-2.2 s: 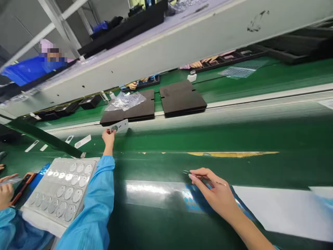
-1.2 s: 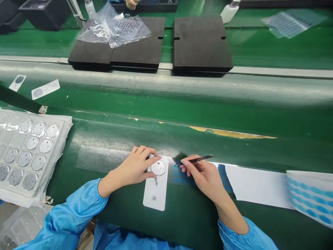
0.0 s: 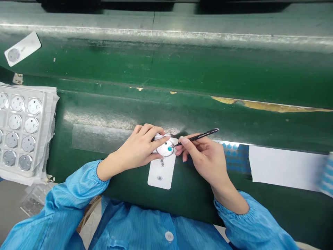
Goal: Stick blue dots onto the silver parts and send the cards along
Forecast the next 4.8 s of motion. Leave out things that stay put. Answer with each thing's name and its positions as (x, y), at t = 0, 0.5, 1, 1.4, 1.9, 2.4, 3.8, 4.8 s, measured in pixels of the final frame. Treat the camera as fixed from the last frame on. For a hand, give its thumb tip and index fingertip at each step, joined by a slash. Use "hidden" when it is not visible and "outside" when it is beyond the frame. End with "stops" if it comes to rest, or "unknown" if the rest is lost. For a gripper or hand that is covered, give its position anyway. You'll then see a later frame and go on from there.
black tweezers: (197, 137) (198, 137) (198, 138) (195, 137) (200, 137) (198, 137) (198, 139) (209, 140)
white card with silver disc: (163, 162) (163, 163) (164, 163) (174, 167) (182, 175) (173, 169) (172, 169) (178, 176)
blue dot sticker: (170, 149) (170, 149) (171, 149) (190, 154) (213, 172) (191, 161) (179, 154) (185, 160)
left hand: (162, 156)/(168, 139) (162, 157)/(168, 139) (162, 156)/(168, 139) (169, 172)/(168, 149) (171, 176)/(166, 154) (172, 177)/(167, 155) (170, 175)/(169, 152) (166, 172)/(164, 147)
right hand: (180, 138)/(178, 142) (180, 139)/(177, 142) (179, 140)/(177, 143) (181, 139)/(176, 141) (186, 140)/(179, 143) (183, 140)/(178, 143) (182, 141)/(179, 143) (194, 143)/(186, 144)

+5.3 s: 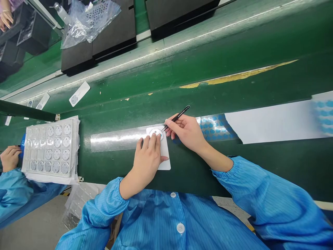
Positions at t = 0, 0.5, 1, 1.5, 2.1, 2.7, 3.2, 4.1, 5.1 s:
black tweezers: (176, 117) (176, 117) (190, 113) (189, 113) (220, 95) (210, 99) (195, 113) (189, 120) (168, 123)
white card with silver disc: (159, 148) (158, 148) (160, 150) (163, 171) (133, 72) (165, 53) stops
white card with silver disc: (79, 94) (79, 94) (79, 94) (79, 94) (79, 94) (91, 93) (92, 90) (150, 148) (153, 151)
blue dot sticker: (160, 134) (160, 135) (164, 146) (168, 156) (129, 49) (132, 45) stops
blue dot sticker: hidden hidden hidden hidden hidden hidden hidden (172, 134) (156, 139)
left hand: (166, 156)/(159, 136) (165, 157)/(158, 137) (169, 163)/(160, 137) (162, 190)/(173, 170) (133, 85)/(141, 69) (89, 98)/(85, 97) (97, 105)/(85, 97) (156, 141)/(157, 128) (160, 152)/(157, 136)
right hand: (164, 121)/(166, 125) (164, 122)/(166, 126) (175, 114)/(175, 119) (175, 114)/(175, 120) (205, 93)/(201, 99) (194, 99)/(192, 104) (183, 116)/(181, 121) (178, 123)/(180, 128) (156, 127)/(162, 134)

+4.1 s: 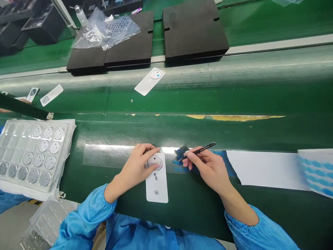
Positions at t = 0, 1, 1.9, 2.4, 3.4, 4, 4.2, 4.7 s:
black tweezers: (197, 152) (175, 150) (175, 151) (178, 151) (180, 152) (175, 151) stops
white card with silver disc: (157, 178) (153, 176) (153, 175) (156, 177) (160, 183) (160, 192) (160, 193) (164, 201)
blue dot sticker: (177, 162) (149, 160) (152, 161) (160, 165) (166, 173) hidden hidden hidden
left hand: (158, 165)/(161, 152) (159, 177)/(159, 159) (160, 178)/(158, 158) (162, 185)/(160, 167) (161, 183)/(157, 164) (154, 177)/(159, 165) (153, 177)/(160, 165) (155, 181)/(161, 167)
right hand: (186, 153)/(185, 157) (162, 152)/(166, 159) (163, 153)/(165, 158) (167, 153)/(167, 156) (169, 154)/(168, 156) (167, 152)/(165, 154) stops

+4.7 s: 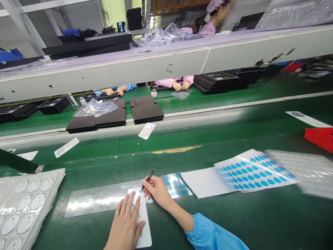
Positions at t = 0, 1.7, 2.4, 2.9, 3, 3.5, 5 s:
black tweezers: (147, 181) (167, 167) (167, 167) (166, 166) (168, 165) (160, 184) (150, 180)
white card with silver disc: (139, 217) (135, 204) (136, 141) stops
white card with silver disc: (67, 147) (67, 147) (67, 147) (79, 145) (81, 144) (125, 192) (135, 205)
blue dot sticker: hidden (142, 197) (138, 136) stops
left hand: (139, 217)/(141, 199) (120, 218)/(138, 207) (105, 147)/(102, 140) (77, 149)/(71, 148) (80, 147)/(72, 145) (130, 186)/(136, 181) (140, 207)/(139, 196)
right hand: (140, 180)/(142, 184) (161, 165)/(159, 168) (160, 166)/(160, 169) (159, 165)/(159, 167) (160, 165)/(160, 167) (155, 186)/(156, 194) (143, 182)/(146, 189)

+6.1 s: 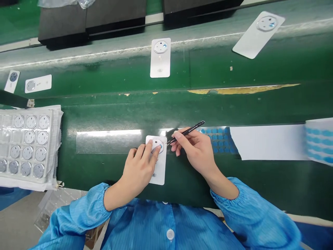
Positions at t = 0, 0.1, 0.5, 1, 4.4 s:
black tweezers: (186, 133) (186, 134) (188, 137) (190, 136) (207, 124)
white card with silver disc: (156, 160) (156, 161) (157, 164) (158, 164) (152, 64)
white card with silver disc: (38, 84) (38, 84) (38, 84) (38, 84) (61, 84)
blue dot sticker: (160, 147) (160, 147) (162, 149) (164, 151) (153, 55)
left hand: (151, 157)/(158, 147) (151, 159)/(157, 147) (153, 161)/(158, 147) (154, 159)/(156, 146) (49, 79)/(43, 80)
right hand: (173, 133)/(173, 139) (174, 134)/(174, 140) (177, 138)/(175, 143) (178, 137)/(176, 141) (193, 127)/(185, 129)

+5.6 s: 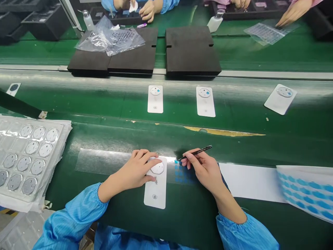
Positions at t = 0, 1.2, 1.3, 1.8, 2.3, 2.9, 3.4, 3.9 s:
black tweezers: (194, 153) (178, 154) (178, 154) (178, 154) (178, 154) (180, 155) (180, 155) (181, 157)
blue dot sticker: (176, 162) (161, 166) (161, 166) (162, 166) (162, 166) hidden hidden hidden
left hand: (154, 180)/(160, 164) (155, 179)/(155, 169) (155, 179)/(155, 169) (155, 178)/(154, 169) (155, 178)/(155, 168) (156, 182)/(160, 168) (158, 188)/(159, 166) (166, 201)/(167, 173)
right hand: (188, 154)/(185, 157) (168, 155)/(168, 159) (168, 156)/(168, 160) (168, 155)/(168, 159) (168, 155)/(168, 160) (171, 155)/(170, 158) (175, 153)/(170, 156) (175, 157)/(170, 158)

